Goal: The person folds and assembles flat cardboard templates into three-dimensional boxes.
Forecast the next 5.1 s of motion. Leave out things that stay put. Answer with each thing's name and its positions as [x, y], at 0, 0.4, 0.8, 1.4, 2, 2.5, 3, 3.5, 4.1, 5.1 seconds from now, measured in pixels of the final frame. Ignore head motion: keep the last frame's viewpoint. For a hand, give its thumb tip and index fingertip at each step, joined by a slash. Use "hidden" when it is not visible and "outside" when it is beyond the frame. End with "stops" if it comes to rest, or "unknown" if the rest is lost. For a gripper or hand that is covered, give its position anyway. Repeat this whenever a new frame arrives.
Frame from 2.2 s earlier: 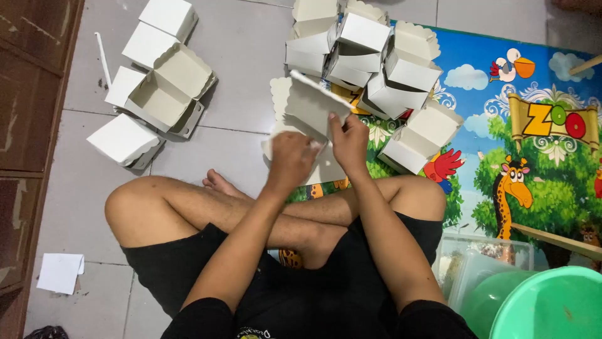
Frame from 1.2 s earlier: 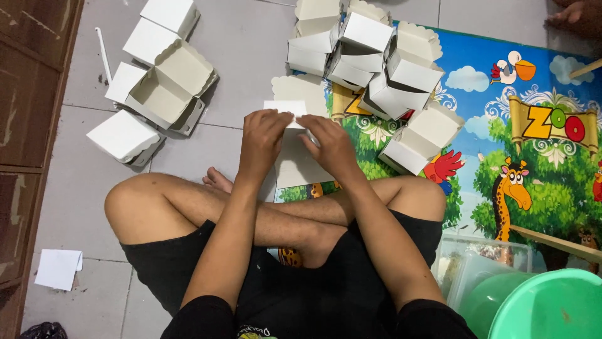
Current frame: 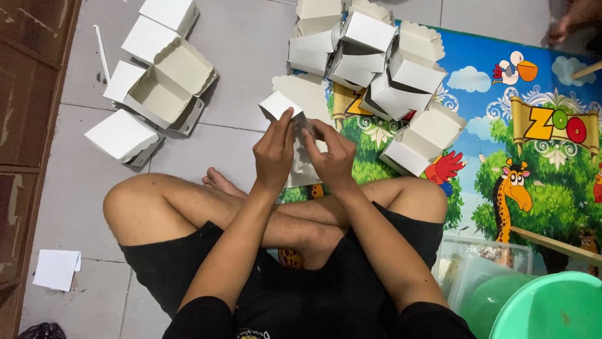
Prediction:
white cardboard clamshell box: [287, 115] [294, 113] [290, 106] [289, 112] [289, 113] [286, 112] [282, 117] [277, 114] [287, 139] [282, 156]
left hand: [290, 123]/[292, 106] [300, 133]/[305, 109] [297, 123]/[276, 100] [298, 125]/[294, 117] [301, 128]/[298, 123] [297, 126]/[294, 118] [256, 109]/[256, 114] [255, 112]/[252, 120] [301, 136]/[299, 125] [292, 152]/[288, 142]
right hand: [307, 128]/[308, 120] [311, 126]/[311, 116] [308, 127]/[308, 120] [311, 126]/[311, 123] [305, 126]/[307, 128] [301, 128]/[301, 125] [286, 160]/[298, 113] [305, 129]/[300, 129] [298, 140]/[306, 138] [307, 150]/[306, 150]

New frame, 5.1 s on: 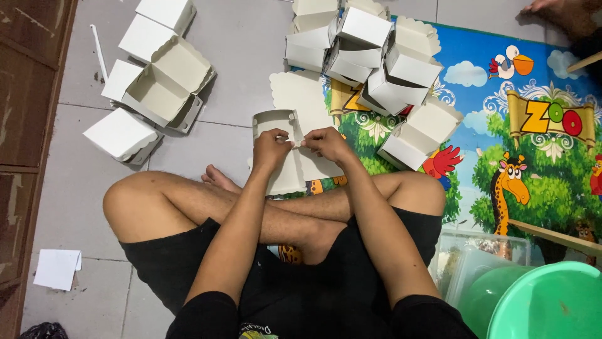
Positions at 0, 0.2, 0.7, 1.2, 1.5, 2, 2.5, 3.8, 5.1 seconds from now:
white cardboard clamshell box: [280, 151] [282, 150] [284, 148] [285, 148] [285, 149] [285, 151] [286, 150] [281, 134] [266, 128]
left hand: [290, 146]/[286, 137] [289, 143]/[287, 136] [291, 143]/[291, 136] [291, 144]/[293, 138] [293, 144]/[293, 136] [296, 143]/[294, 135] [298, 141]/[293, 133] [278, 113]/[267, 118] [303, 142]/[301, 147]
right hand: [305, 144]/[304, 144] [302, 143]/[301, 141] [303, 142]/[303, 140] [304, 142]/[304, 142] [305, 142]/[306, 139] [304, 141]/[304, 136] [302, 138]/[302, 135] [313, 135]/[313, 126] [309, 132]/[314, 136]

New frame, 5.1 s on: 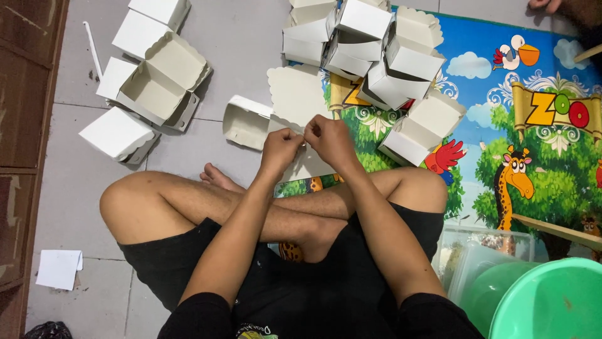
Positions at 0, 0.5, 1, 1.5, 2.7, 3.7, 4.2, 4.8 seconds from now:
white cardboard clamshell box: [263, 127] [258, 134] [260, 132] [259, 131] [259, 130] [293, 107] [289, 114] [283, 110]
left hand: [301, 141]/[299, 146] [298, 135]/[299, 136] [301, 132]/[302, 135] [299, 133]/[301, 136] [297, 132]/[294, 137] [254, 101]/[258, 112] [290, 119]/[276, 110] [295, 122]/[293, 108]
right hand: [307, 131]/[311, 134] [305, 133]/[306, 134] [306, 131]/[308, 132] [305, 131]/[306, 131] [306, 138]/[309, 140] [316, 116]/[313, 111] [308, 115]/[304, 117] [301, 120]/[300, 117]

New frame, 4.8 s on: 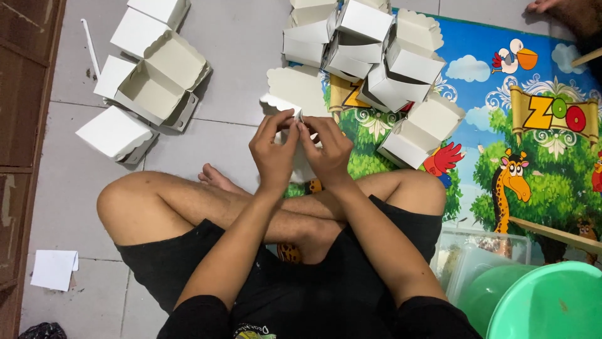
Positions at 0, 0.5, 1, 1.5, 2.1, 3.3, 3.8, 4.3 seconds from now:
white cardboard clamshell box: [284, 110] [285, 106] [287, 106] [302, 109] [314, 119] [419, 132] stops
left hand: [296, 123]/[295, 109] [294, 119]/[292, 110] [298, 122]/[294, 113] [305, 127]/[299, 111] [259, 103]/[257, 101] [281, 144]/[260, 142] [262, 143]/[245, 138] [255, 142]/[255, 141]
right hand: [303, 121]/[302, 118] [307, 119]/[308, 119] [304, 121]/[304, 120] [302, 123]/[315, 114] [340, 105]/[350, 96] [317, 139]/[338, 131] [313, 140]/[324, 143] [315, 142]/[324, 142]

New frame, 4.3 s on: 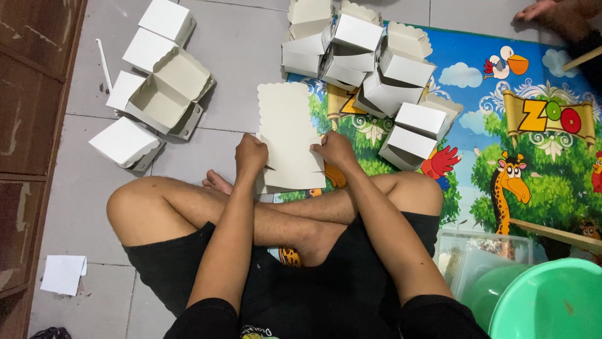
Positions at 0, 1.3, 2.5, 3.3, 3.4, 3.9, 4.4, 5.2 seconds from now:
flat scalloped cardboard box template: [290, 137] [305, 113] [291, 106] [305, 197] [298, 194] [297, 188] [297, 188] [297, 179]
left hand: [258, 148]/[258, 147] [293, 132]/[293, 123] [294, 131]/[293, 122] [270, 128]/[278, 121] [276, 134]/[280, 121] [276, 134]/[282, 121] [289, 133]/[278, 104] [288, 138]/[290, 112]
right hand: [315, 147]/[324, 147] [299, 135]/[311, 103] [299, 134]/[302, 125] [324, 140]/[322, 111] [320, 140]/[313, 123] [320, 136]/[321, 127] [312, 134]/[313, 121] [308, 137]/[311, 131]

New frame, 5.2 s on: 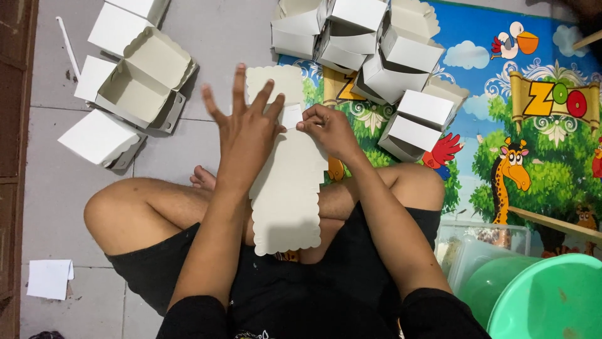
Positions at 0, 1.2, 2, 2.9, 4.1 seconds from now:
flat scalloped cardboard box template: [289, 177] [296, 187] [298, 166] [292, 176] [296, 181]
left hand: [278, 130]/[280, 101] [288, 129]/[290, 126] [246, 104]/[253, 104] [271, 118]/[270, 120] [277, 120]/[277, 117]
right hand: [301, 127]/[304, 121] [301, 120]/[301, 125] [316, 104]/[318, 113] [306, 117]/[310, 122] [286, 135]/[282, 107]

